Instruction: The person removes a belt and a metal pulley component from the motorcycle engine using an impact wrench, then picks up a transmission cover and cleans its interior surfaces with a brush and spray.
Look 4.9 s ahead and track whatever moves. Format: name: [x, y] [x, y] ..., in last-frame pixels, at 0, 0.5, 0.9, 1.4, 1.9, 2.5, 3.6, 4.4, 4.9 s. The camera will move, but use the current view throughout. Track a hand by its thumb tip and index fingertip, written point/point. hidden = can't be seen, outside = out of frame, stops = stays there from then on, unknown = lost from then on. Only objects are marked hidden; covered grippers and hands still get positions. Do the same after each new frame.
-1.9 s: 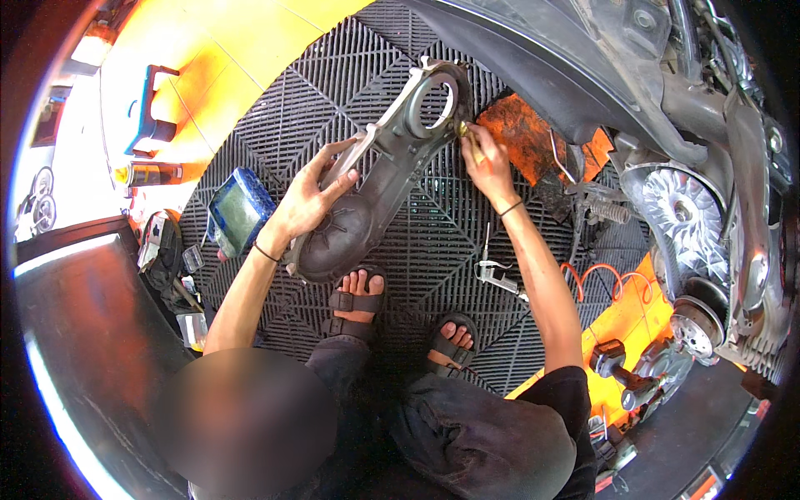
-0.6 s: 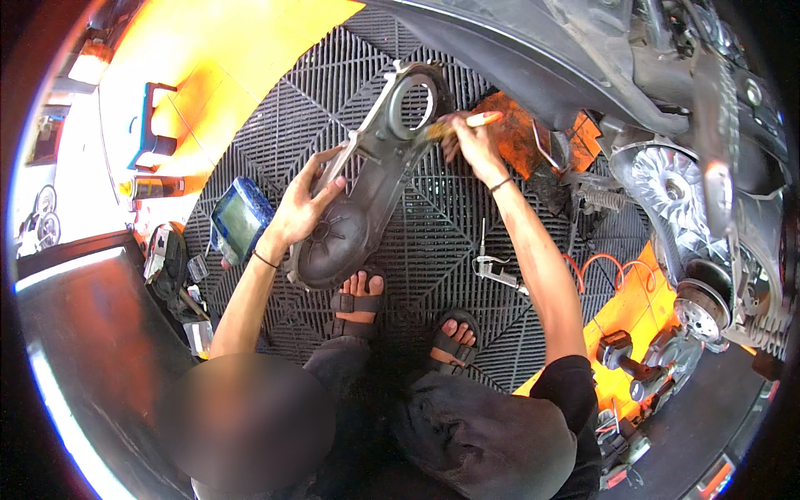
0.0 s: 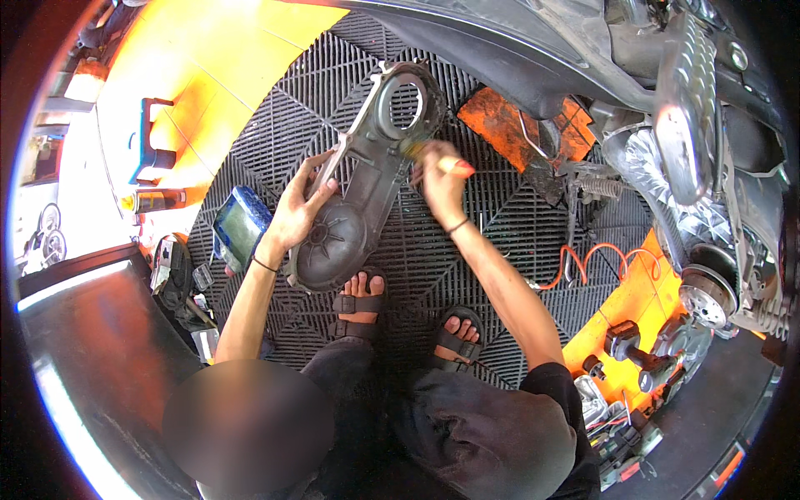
grey metal transmission cover: [368, 177] [368, 176] [371, 180] [370, 178] [367, 177] [360, 178] [361, 189] [350, 158] [348, 181]
paint brush with orange-tipped handle: [438, 159] [426, 174] [440, 123] [454, 111] [448, 123] [450, 116] hidden [469, 150] [469, 150]
spray can with yellow cap: [155, 200] [155, 200] [155, 200] [155, 200] [155, 200] [155, 200] [155, 200] [143, 163] [413, 262]
left hand: [334, 181]/[329, 154] [338, 187]/[330, 159] [352, 192]/[341, 158] [348, 191]/[337, 158] [334, 185]/[327, 157] [325, 181]/[322, 155] [376, 197]/[360, 170] [336, 199]/[337, 179] [313, 181]/[309, 162]
right hand: [428, 148]/[424, 146] [416, 163]/[416, 163] [430, 122]/[436, 132] [447, 105]/[445, 100] [438, 112]/[437, 117] [441, 116]/[449, 121] [160, 215]/[151, 175] [126, 182]/[122, 112] [381, 252]/[392, 219]

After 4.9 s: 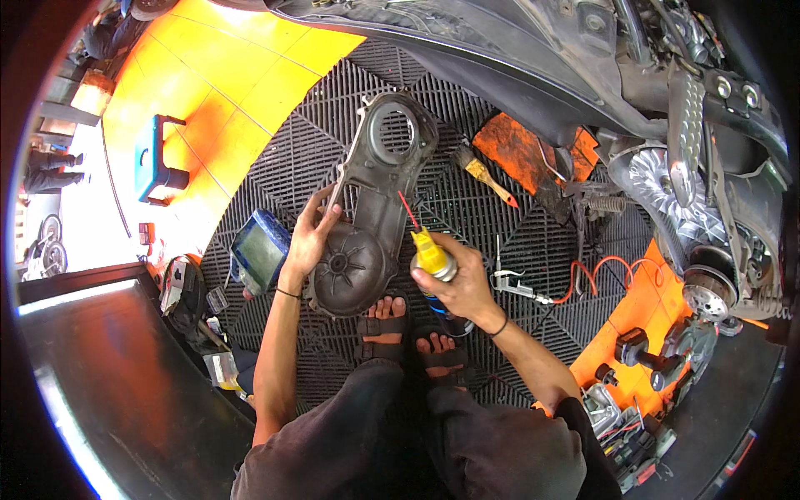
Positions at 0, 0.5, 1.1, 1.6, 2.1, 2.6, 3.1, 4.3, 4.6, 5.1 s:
grey metal transmission cover: [374, 206] [371, 205] [371, 205] [370, 203] [371, 204] [372, 206] [372, 206] [366, 207] [368, 184] [369, 204]
spray can with yellow cap: [441, 281] [419, 271] [416, 269] [414, 260] [420, 242] [431, 211] [455, 222] [262, 89] [244, 142] [259, 150]
right hand: [414, 273]/[421, 241] [390, 266]/[398, 237] [387, 266]/[396, 235] [385, 257]/[393, 224] [389, 230]/[400, 198] [406, 182]/[420, 156] [437, 187]/[446, 180] [233, 92]/[242, 59] [231, 159]/[236, 117] [496, 199]/[511, 182]

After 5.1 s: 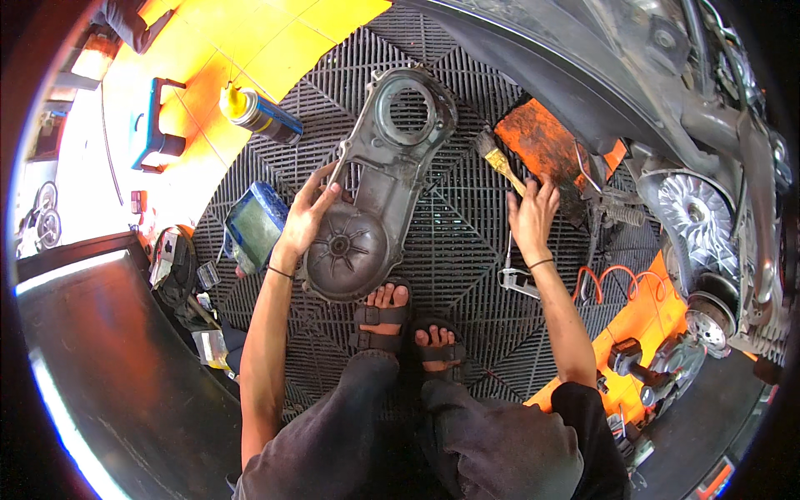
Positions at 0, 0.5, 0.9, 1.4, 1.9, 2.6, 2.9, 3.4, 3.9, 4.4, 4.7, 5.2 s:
paint brush with orange-tipped handle: [502, 166] [466, 127] [467, 117] [459, 87] [454, 133] [435, 157] [435, 190] [421, 248] [429, 216] [424, 151] [431, 179] [431, 151]
left hand: [338, 185]/[336, 165] [336, 183]/[335, 164] [339, 188]/[339, 166] [340, 187]/[338, 165] [340, 187]/[339, 165] [343, 187]/[341, 166] [349, 189]/[345, 166] [355, 192]/[348, 167] stops
right hand: [512, 192]/[529, 176] [466, 125]/[469, 114] [456, 108]/[457, 109] [454, 89]/[453, 91] [445, 123]/[446, 141] [429, 156]/[427, 159] [430, 176]/[443, 195] [412, 229]/[425, 242] [418, 194]/[435, 207] [409, 146]/[422, 157] [413, 160]/[423, 172] [415, 141]/[433, 160]

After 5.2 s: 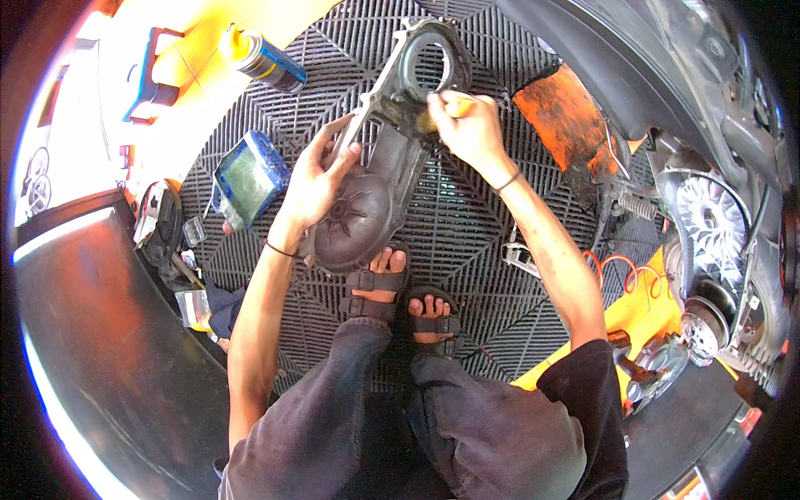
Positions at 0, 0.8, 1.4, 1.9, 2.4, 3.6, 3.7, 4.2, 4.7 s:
paint brush with orange-tipped handle: [448, 110] [434, 109] [439, 115] [485, 57] [474, 56] [459, 116] [471, 84] [478, 79] [445, 106]
left hand: [359, 147]/[352, 119] [358, 147]/[351, 120] [353, 146]/[346, 117] [359, 148]/[351, 117] [360, 150]/[352, 117] [330, 139]/[331, 119] [332, 139]/[332, 118] [327, 136]/[326, 118] [336, 140]/[336, 117]
right hand: [431, 97]/[448, 120] [422, 104]/[423, 89] [423, 117]/[420, 106] [485, 45]/[473, 48] [459, 66]/[456, 45] [455, 98]/[449, 113] [464, 70]/[465, 94] [477, 61]/[467, 75] [433, 92]/[438, 118]

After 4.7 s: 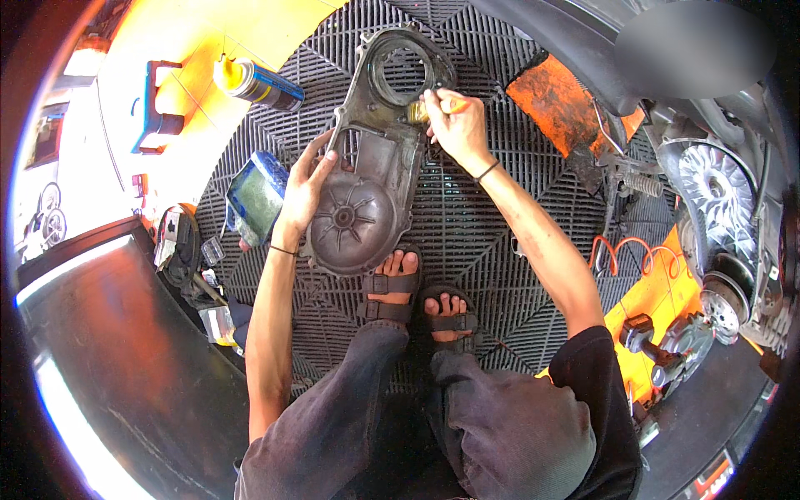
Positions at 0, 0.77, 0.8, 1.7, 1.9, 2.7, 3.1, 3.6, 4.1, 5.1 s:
grey metal transmission cover: [374, 154] [379, 152] [377, 153] [383, 165] [382, 156] [398, 137] [410, 150] [410, 157] [417, 145] [429, 150]
paint brush with orange-tipped handle: [438, 107] [430, 97] [438, 104] [431, 222] [443, 184] [449, 175] [259, 192] [296, 147] [447, 198] [462, 240]
left hand: [336, 152]/[334, 130] [344, 152]/[341, 131] [344, 152]/[340, 131] [360, 159]/[352, 135] [358, 150]/[348, 129] [372, 135]/[362, 120] [394, 170]/[377, 150] [369, 175]/[369, 161] [403, 130]/[383, 109] [427, 130]/[401, 105]
right hand: [424, 95]/[433, 120] [420, 83]/[423, 100] [423, 88]/[428, 104] [422, 206]/[423, 210] [439, 171]/[434, 171] [441, 165]/[439, 167] [251, 201]/[256, 193] [308, 125]/[299, 140] [448, 201]/[443, 190] [444, 232]/[454, 233]

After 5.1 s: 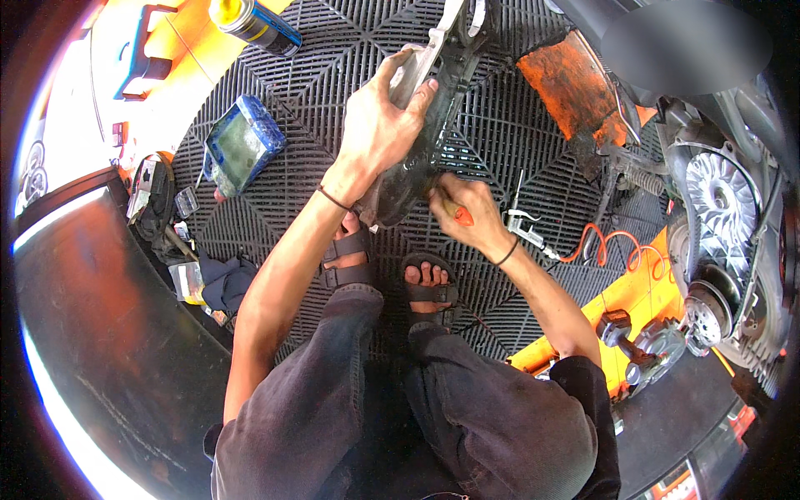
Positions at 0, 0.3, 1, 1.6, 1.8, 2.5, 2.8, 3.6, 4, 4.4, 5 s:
paint brush with orange-tipped handle: [452, 207] [458, 169] [412, 207] [430, 212] [433, 194] [416, 204] [414, 196] [419, 191] [427, 203] [421, 211] [410, 216]
left hand: [434, 85]/[408, 57] [431, 86]/[405, 58] [434, 91]/[410, 62] [444, 96]/[419, 66] [438, 93]/[413, 64] [405, 85]/[394, 68] [405, 86]/[394, 69] [399, 88]/[390, 68] [407, 94]/[392, 80] [406, 93]/[388, 73] [396, 91]/[386, 74]
right hand: [435, 197]/[445, 199] [445, 159]/[456, 163] [402, 208]/[411, 201] [411, 212]/[421, 215] [425, 169]/[402, 187] [406, 196]/[414, 188] [384, 189]/[383, 192] [398, 181]/[398, 159] [415, 191]/[424, 185] [407, 188]/[412, 184] [385, 205]/[384, 191]

